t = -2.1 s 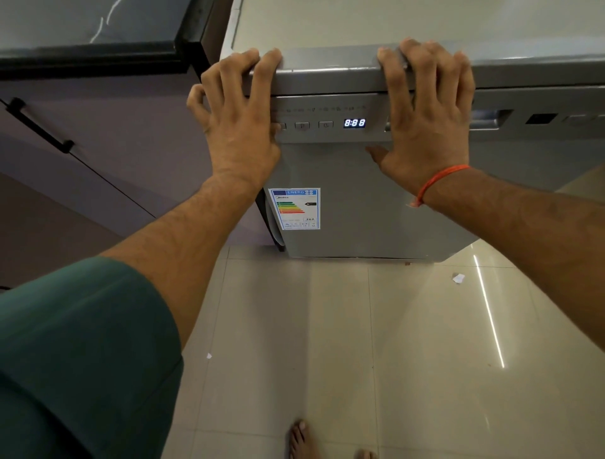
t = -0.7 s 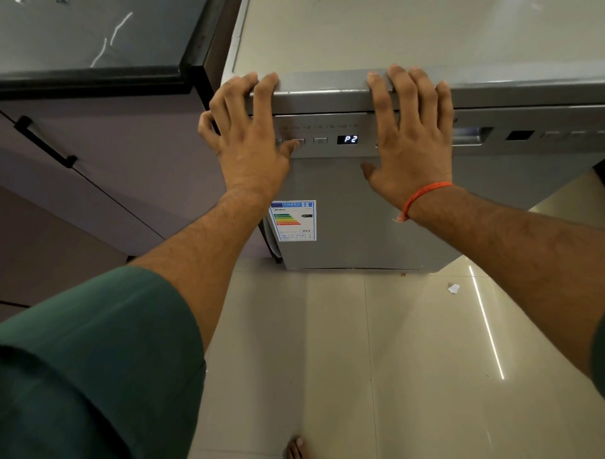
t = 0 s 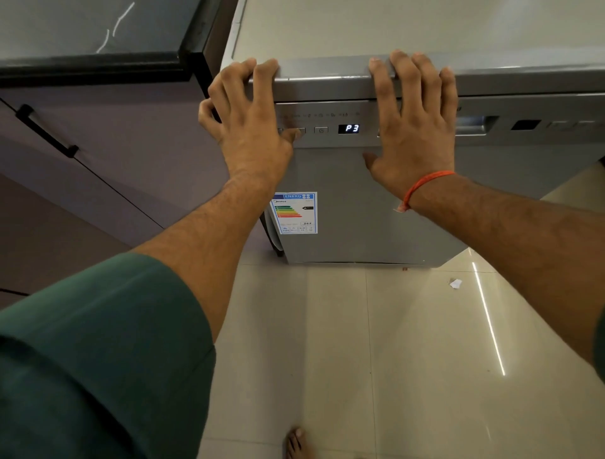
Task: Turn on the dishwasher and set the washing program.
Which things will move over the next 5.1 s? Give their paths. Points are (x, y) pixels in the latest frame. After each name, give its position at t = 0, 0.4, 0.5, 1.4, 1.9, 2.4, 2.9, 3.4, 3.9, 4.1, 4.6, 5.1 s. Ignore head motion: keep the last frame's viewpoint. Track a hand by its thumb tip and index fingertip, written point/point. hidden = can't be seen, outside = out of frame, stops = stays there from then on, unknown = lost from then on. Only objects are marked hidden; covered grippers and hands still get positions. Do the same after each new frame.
left hand: (298, 128)/(272, 64) (298, 130)/(272, 67) (298, 129)/(272, 65) (309, 131)/(271, 65) (321, 144)/(276, 65) (476, 173)/(458, 126) (550, 220)/(543, 156) (555, 227)/(548, 162) (551, 221)/(542, 156) (546, 219)/(536, 153) (507, 210)/(479, 145) (389, 203)/(330, 149)
right hand: (375, 149)/(385, 57) (381, 147)/(385, 57) (380, 147)/(385, 57) (375, 150)/(383, 58) (379, 155)/(384, 62) (503, 171)/(520, 128) (566, 198)/outside (550, 196)/outside (546, 191)/outside (546, 191)/outside (523, 186)/(582, 123) (459, 178)/(504, 106)

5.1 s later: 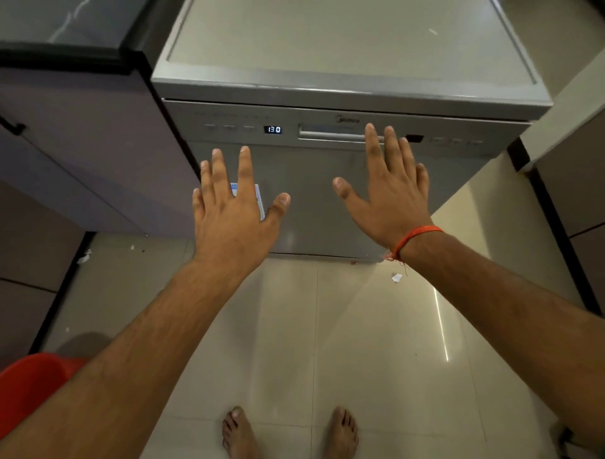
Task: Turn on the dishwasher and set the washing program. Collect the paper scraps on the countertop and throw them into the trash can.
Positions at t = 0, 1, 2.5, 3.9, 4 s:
right hand: (340, 175)/(374, 122) outside outside outside outside

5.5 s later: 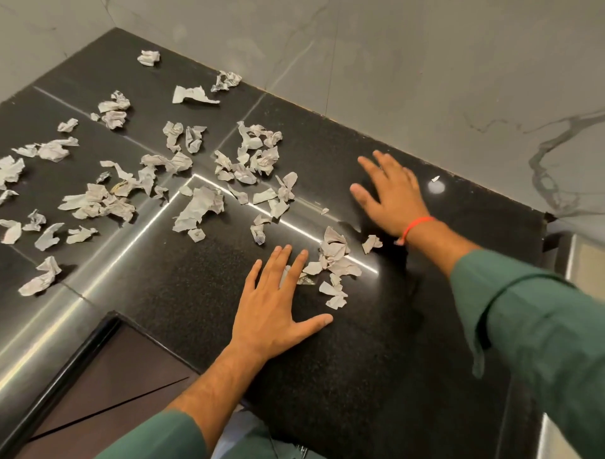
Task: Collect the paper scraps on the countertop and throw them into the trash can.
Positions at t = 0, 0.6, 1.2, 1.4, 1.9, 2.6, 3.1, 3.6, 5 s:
bunch of white paper scraps: (335, 260) (331, 264) (333, 266) (329, 263) (327, 271) (317, 288) (310, 287) (293, 276) (351, 259)
bunch of white paper scraps: (277, 197) (277, 197) (277, 197) (277, 197) (277, 197) (277, 197) (293, 194) (277, 242) (306, 261)
left hand: (331, 315)/(302, 246) (329, 312)/(298, 246) (331, 313)/(301, 247) (330, 313)/(301, 247) (329, 313)/(297, 246) (302, 270)/(294, 214) (303, 224)/(304, 195) (281, 279)/(287, 240) (317, 296)/(318, 225)
right hand: (357, 186)/(365, 159) (325, 238)/(327, 209) (370, 210)/(388, 188) (316, 263)/(326, 223) (308, 218)/(319, 193) (313, 296)/(335, 245) (286, 309)/(336, 254) (269, 302)/(302, 238) (353, 235)/(355, 248)

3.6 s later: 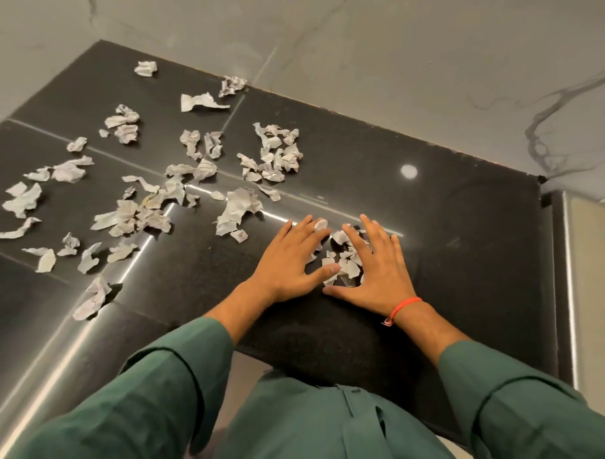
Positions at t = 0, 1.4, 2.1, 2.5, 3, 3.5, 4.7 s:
bunch of white paper scraps: (346, 259) (395, 236) (412, 249) (408, 253) (383, 257) (283, 344) outside
bunch of white paper scraps: (320, 232) (350, 245) (369, 241) (340, 248) (330, 264) (235, 380) outside
left hand: (335, 263)/(328, 228) (368, 275)/(357, 210) (387, 239)/(365, 249) (356, 207)/(339, 225) (333, 219)/(319, 244) (202, 344)/(202, 403) outside
right hand: (327, 287)/(346, 224) (391, 215)/(399, 225) (410, 231)/(409, 238) (405, 234)/(409, 245) (369, 230)/(382, 250) (252, 307)/(287, 328) outside

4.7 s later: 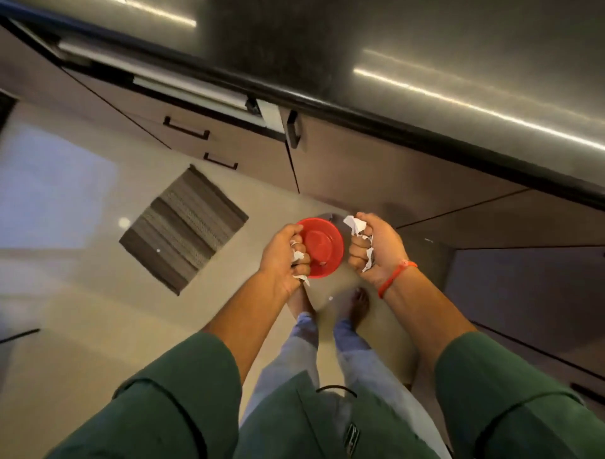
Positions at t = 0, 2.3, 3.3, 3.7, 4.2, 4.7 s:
left hand: (303, 230)/(290, 242) (360, 219)/(332, 189) outside outside outside outside
right hand: (357, 216)/(364, 229) (416, 205)/(391, 206) outside outside outside outside

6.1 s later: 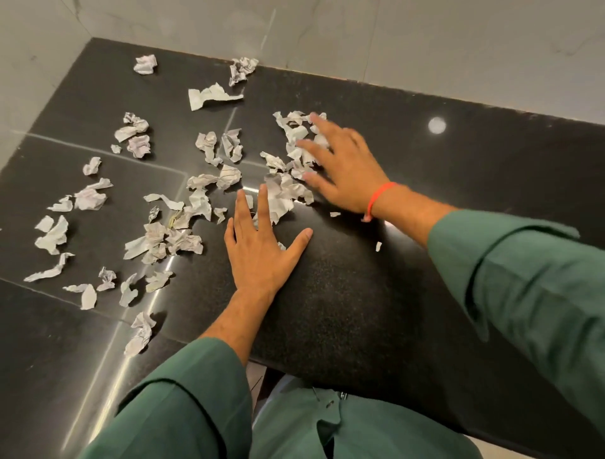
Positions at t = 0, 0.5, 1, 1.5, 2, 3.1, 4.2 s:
bunch of crumpled paper scraps: (301, 144) (297, 154) (325, 197) (325, 196) (324, 185) (370, 163) (405, 199)
bunch of torn paper scraps: (283, 196) (283, 196) (283, 196) (291, 190) (282, 192) (311, 195) (327, 202)
left hand: (309, 228)/(260, 185) (307, 220)/(260, 177) (310, 219)/(264, 173) (311, 195)/(297, 158) (293, 188)/(291, 186) (341, 241)/(325, 175) (326, 145)/(318, 172)
right hand: (307, 175)/(302, 143) (293, 173)/(292, 144) (321, 213)/(317, 180) (311, 236)/(318, 178) (318, 202)/(320, 182) (369, 137)/(365, 168) (407, 179)/(390, 192)

